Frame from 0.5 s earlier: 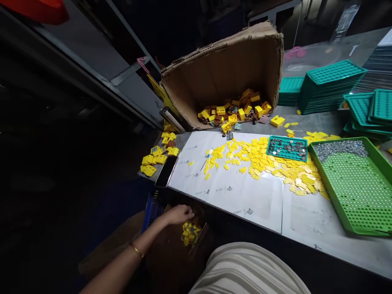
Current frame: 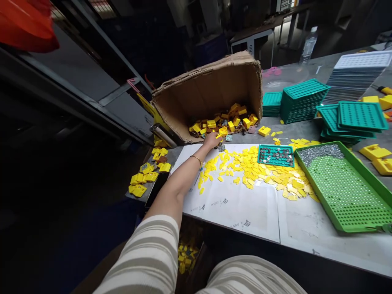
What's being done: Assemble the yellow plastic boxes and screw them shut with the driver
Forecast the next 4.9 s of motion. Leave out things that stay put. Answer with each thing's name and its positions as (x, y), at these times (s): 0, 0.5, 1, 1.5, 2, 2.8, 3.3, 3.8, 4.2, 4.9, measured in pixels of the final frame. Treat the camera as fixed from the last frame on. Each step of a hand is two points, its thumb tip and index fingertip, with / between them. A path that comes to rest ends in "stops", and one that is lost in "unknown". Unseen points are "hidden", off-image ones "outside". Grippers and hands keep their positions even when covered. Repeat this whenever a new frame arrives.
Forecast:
yellow plastic box: (222, 131) (203, 132) (251, 178) (265, 203) (270, 212) (278, 216) (277, 219) (276, 217) (276, 219) (272, 228)
small wired circuit board: hidden hidden (267, 185) (285, 208) (284, 205) (283, 200) (288, 204) (291, 207) (293, 213) (292, 215)
left hand: (224, 134)/(221, 133) (204, 129)/(202, 127) (252, 172)/(254, 171) (264, 191)/(274, 198) (268, 197)/(278, 207) (276, 211)/(280, 204) (281, 219)/(284, 208) (283, 222)/(283, 208) (289, 230)/(285, 216) (283, 228)/(283, 227)

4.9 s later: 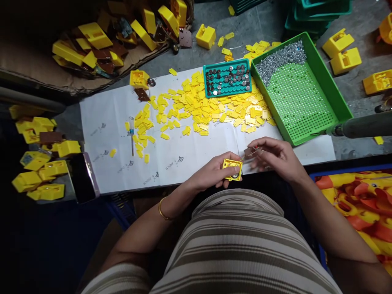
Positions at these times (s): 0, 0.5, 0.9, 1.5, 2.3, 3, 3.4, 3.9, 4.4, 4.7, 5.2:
grey electric screwdriver: (367, 127) (367, 127) (367, 127) (367, 127) (367, 127) (367, 127) (367, 127) (367, 127) outside outside outside
yellow plastic box: (232, 169) (227, 160) (230, 160) (233, 161) (233, 164) (234, 164) (236, 166) (234, 163) (246, 152) (261, 153) (265, 152)
small wired circuit board: (250, 153) (242, 168) (251, 158) (234, 175) (235, 181) (235, 174) (236, 170) (234, 168) (246, 152) (261, 153) (265, 152)
left hand: (242, 168)/(242, 164) (236, 158)/(236, 152) (234, 159)/(236, 149) (232, 155)/(240, 148) (235, 167)/(243, 149) (238, 172)/(245, 152) (240, 171)/(245, 152) (240, 171)/(244, 151) (248, 156)/(248, 143) (264, 154)/(264, 145) (270, 153)/(267, 145)
right hand: (254, 151)/(248, 149) (249, 166)/(240, 165) (251, 165)/(246, 156) (240, 177)/(232, 176) (245, 183)/(233, 179) (247, 178)/(237, 175) (249, 170)/(237, 164) (242, 171)/(233, 168) (369, 130)/(351, 115) outside outside

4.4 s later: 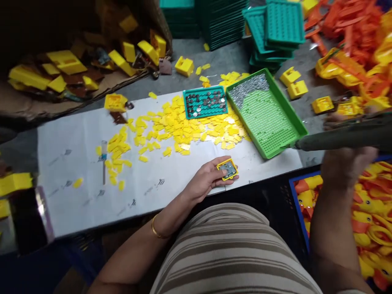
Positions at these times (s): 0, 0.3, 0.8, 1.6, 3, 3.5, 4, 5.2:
grey electric screwdriver: (349, 136) outside outside (383, 99) (340, 151) (384, 109) (345, 142) (345, 142)
yellow plastic box: (227, 170) (241, 169) (244, 167) (246, 165) (247, 165) (236, 166) (220, 158) (203, 154)
small wired circuit board: (227, 170) (241, 169) (244, 167) (246, 165) (247, 165) (236, 167) (221, 160) (204, 158)
left hand: (229, 173)/(229, 161) (244, 170)/(243, 160) (249, 168)/(246, 160) (251, 167)/(248, 159) (255, 168)/(254, 166) (235, 165)/(240, 156) (213, 151)/(226, 153) (199, 147)/(211, 146)
right hand: (314, 147)/(301, 135) (353, 118)/(345, 107) (353, 94)/(350, 91) (342, 92)/(341, 90) (268, 168)/(274, 159) (337, 121)/(346, 108) unknown

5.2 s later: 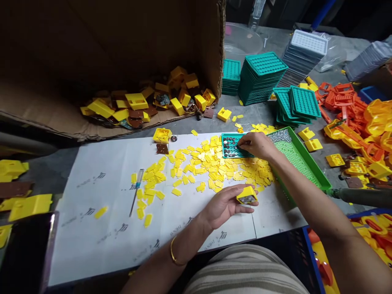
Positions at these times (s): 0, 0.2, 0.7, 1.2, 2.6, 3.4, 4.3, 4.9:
yellow plastic box: (247, 195) (246, 194) (233, 180) (227, 178) (227, 177) (227, 180) (234, 182) (247, 202)
left hand: (244, 188)/(254, 188) (242, 188)/(251, 186) (243, 190)/(233, 171) (241, 185)/(230, 170) (234, 182)/(225, 173) (235, 184)/(228, 175) (234, 181)/(229, 175) (250, 204)/(236, 197)
right hand: (242, 146)/(238, 145) (242, 147)/(236, 145) (240, 160)/(238, 160) (235, 178)/(234, 178) (241, 161)/(241, 159) (232, 179)/(234, 179) (242, 193)/(239, 184) (254, 210)/(249, 203)

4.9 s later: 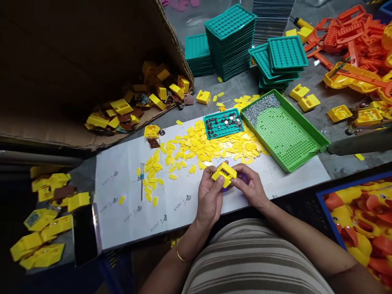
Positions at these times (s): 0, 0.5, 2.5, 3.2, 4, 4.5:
grey electric screwdriver: (363, 144) (363, 144) outside outside outside (387, 159)
yellow plastic box: (224, 174) (220, 182) (248, 179) (269, 177) stops
left hand: (224, 175)/(215, 172) (222, 182)/(215, 171) (253, 172)/(249, 169) (273, 172)/(270, 170) (274, 173)/(274, 170) (276, 172)/(274, 172)
right hand: (230, 180)/(230, 175) (234, 156)/(230, 153) (364, 130)/(359, 117) (351, 110)/(347, 106) (363, 171)/(352, 146) (334, 172)/(324, 152)

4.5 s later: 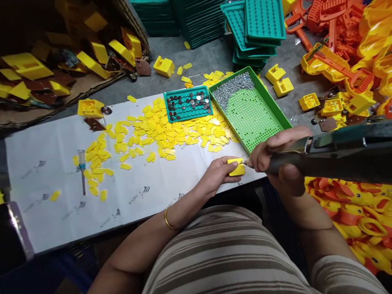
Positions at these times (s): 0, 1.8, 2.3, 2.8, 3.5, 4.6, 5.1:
grey electric screwdriver: (337, 153) hidden (308, 140) stops
yellow plastic box: (91, 108) (26, 113) (30, 122) (181, 162) (187, 170) (186, 172) (193, 170)
left hand: (241, 163)/(241, 162) (85, 110)/(78, 106) (115, 124)/(117, 110) (198, 166)/(191, 151) (192, 160)/(194, 161) (186, 164)/(193, 156) (190, 167)/(197, 153)

